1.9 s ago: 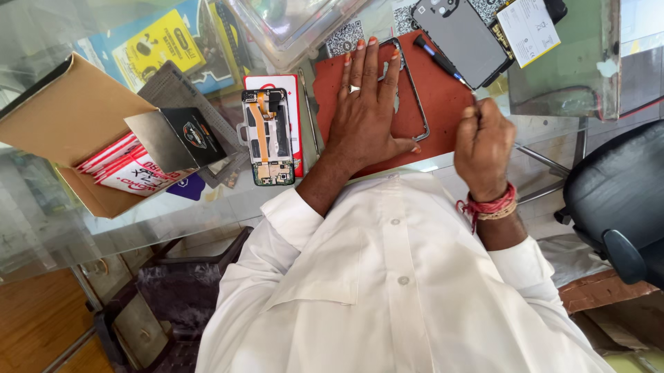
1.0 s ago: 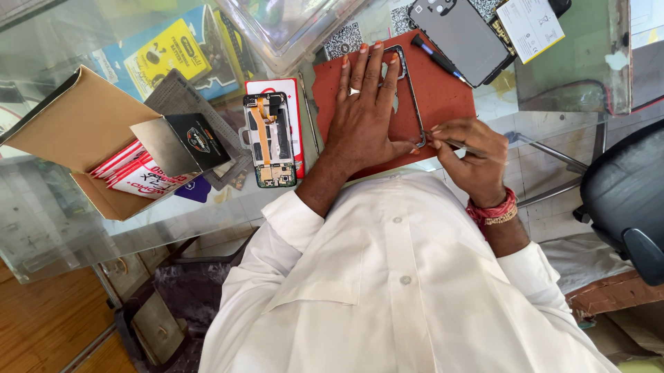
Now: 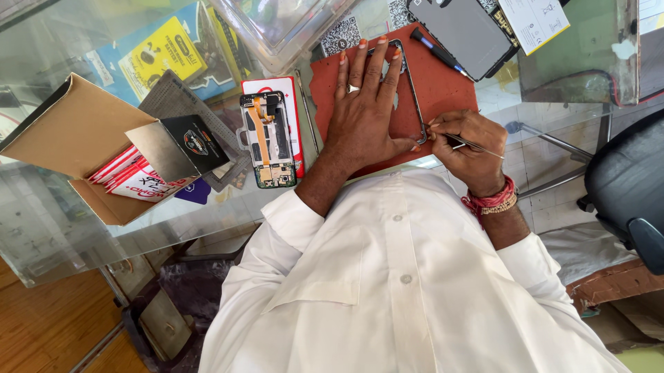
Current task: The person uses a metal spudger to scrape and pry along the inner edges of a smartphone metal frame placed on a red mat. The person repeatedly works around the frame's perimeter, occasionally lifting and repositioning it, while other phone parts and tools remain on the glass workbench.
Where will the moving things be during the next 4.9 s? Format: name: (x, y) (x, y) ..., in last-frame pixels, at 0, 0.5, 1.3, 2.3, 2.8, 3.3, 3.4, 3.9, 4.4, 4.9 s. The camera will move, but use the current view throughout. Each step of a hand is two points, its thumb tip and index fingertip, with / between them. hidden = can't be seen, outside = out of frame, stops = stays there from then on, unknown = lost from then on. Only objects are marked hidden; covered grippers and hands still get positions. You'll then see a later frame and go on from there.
metal tweezers-like spudger: (469, 143) (469, 141) (463, 137) (466, 140) (471, 123) (465, 126) (465, 126) (461, 128) (463, 137) (462, 135)

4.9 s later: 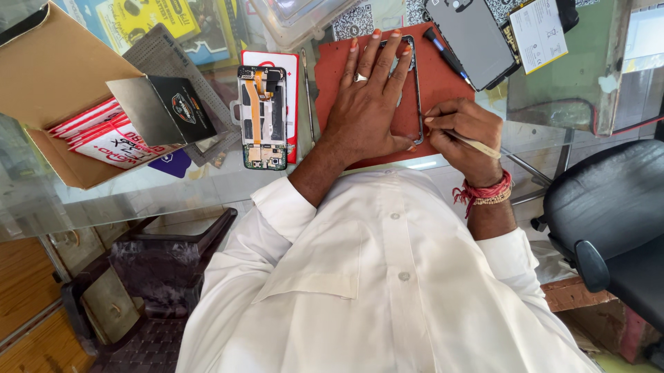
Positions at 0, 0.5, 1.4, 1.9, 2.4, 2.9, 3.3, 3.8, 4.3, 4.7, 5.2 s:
metal tweezers-like spudger: (466, 140) (485, 129) (492, 140) (506, 139) (476, 154) (471, 155) (467, 148) (470, 150) (469, 146) (474, 144) (475, 142)
smartphone metal frame: (395, 90) (396, 91) (402, 93) (402, 93) (414, 93) (410, 91) (409, 89) (408, 88) (407, 88) stops
left hand: (414, 147)/(404, 46) (415, 147)/(410, 48) (427, 129)/(428, 121) (360, 136)/(352, 134) (427, 148)/(428, 68) (425, 143)/(422, 57) (426, 143)/(421, 57) unknown
right hand: (432, 126)/(432, 123) (450, 116)/(450, 114) (447, 131)/(455, 125) (475, 123)/(480, 119) (450, 132)/(456, 128) (447, 128)/(454, 129) (445, 125)/(451, 124) (444, 126)/(450, 127) (442, 122)/(449, 121) (444, 121)/(449, 120) (449, 117)/(456, 119)

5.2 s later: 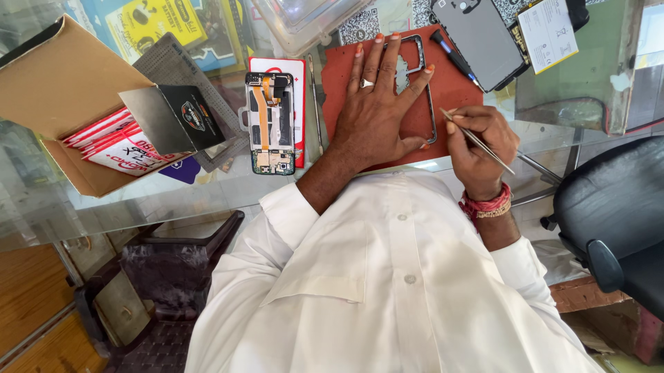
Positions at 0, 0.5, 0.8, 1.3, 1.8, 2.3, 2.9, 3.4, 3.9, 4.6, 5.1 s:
metal tweezers-like spudger: (477, 141) (429, 139) (421, 134) (420, 137) (426, 129) (480, 90) (549, 108) (477, 141) (473, 142) (482, 127) (476, 124)
left hand: (426, 143)/(431, 67) (436, 136)/(426, 60) (433, 126)/(425, 61) (433, 139)/(424, 61) (431, 137)/(425, 61) (420, 145)/(427, 62) (419, 147)/(432, 66) stops
right hand: (451, 117)/(458, 118) (428, 120)/(432, 116) (430, 116)/(433, 121) (432, 114)/(436, 123) (431, 110)/(437, 110) (477, 102)/(471, 115) (532, 105)/(507, 111) (446, 126)/(448, 119) (445, 123)/(448, 121) (447, 116)/(451, 114) (444, 118)/(445, 114)

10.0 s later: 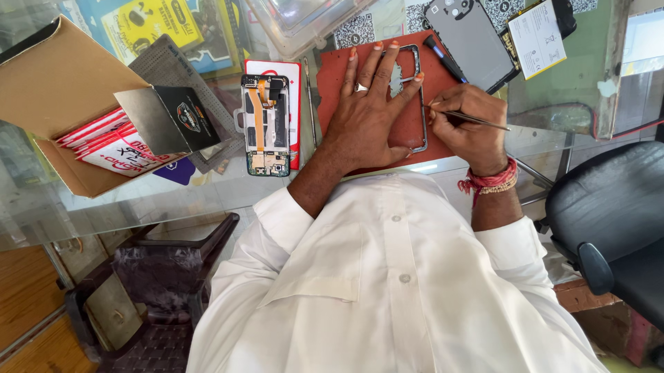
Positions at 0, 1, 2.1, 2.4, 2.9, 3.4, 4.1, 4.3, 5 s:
metal tweezers-like spudger: (468, 118) (491, 115) (467, 160) (516, 139) (476, 140) (465, 135) (473, 124) (467, 118) (466, 120)
left hand: (417, 149)/(419, 79) (415, 159)/(419, 80) (404, 143)/(408, 137) (365, 166)/(364, 169) (358, 181)/(346, 175) (421, 158)/(417, 56) (418, 161)/(411, 54) (419, 162)/(419, 56) (415, 160)/(420, 59)
right hand: (436, 110)/(437, 108) (449, 104)/(456, 101) (426, 151)/(434, 144) (481, 121)/(486, 119) (449, 123)/(450, 115) (441, 120)/(447, 115) (445, 111)/(450, 106) (439, 108)/(444, 103) (438, 109)/(439, 107)

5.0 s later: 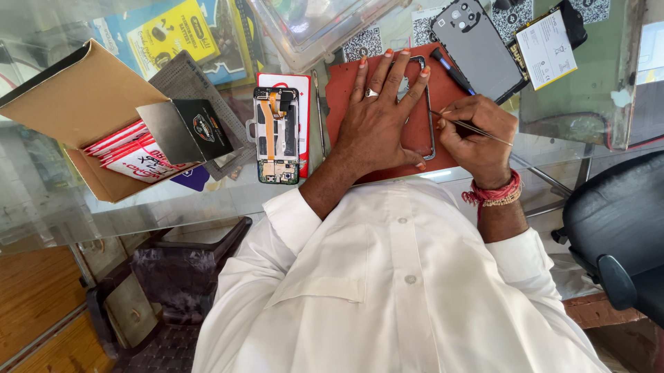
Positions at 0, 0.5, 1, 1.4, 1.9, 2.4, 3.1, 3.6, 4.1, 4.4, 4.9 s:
right hand: (445, 117)/(446, 115) (444, 118)/(446, 116) (445, 118)/(448, 117) (445, 114)/(449, 115) (443, 117)/(446, 116) (447, 116)/(449, 114) (455, 111)/(462, 111) (441, 118)/(444, 115) (442, 114)/(444, 111) stops

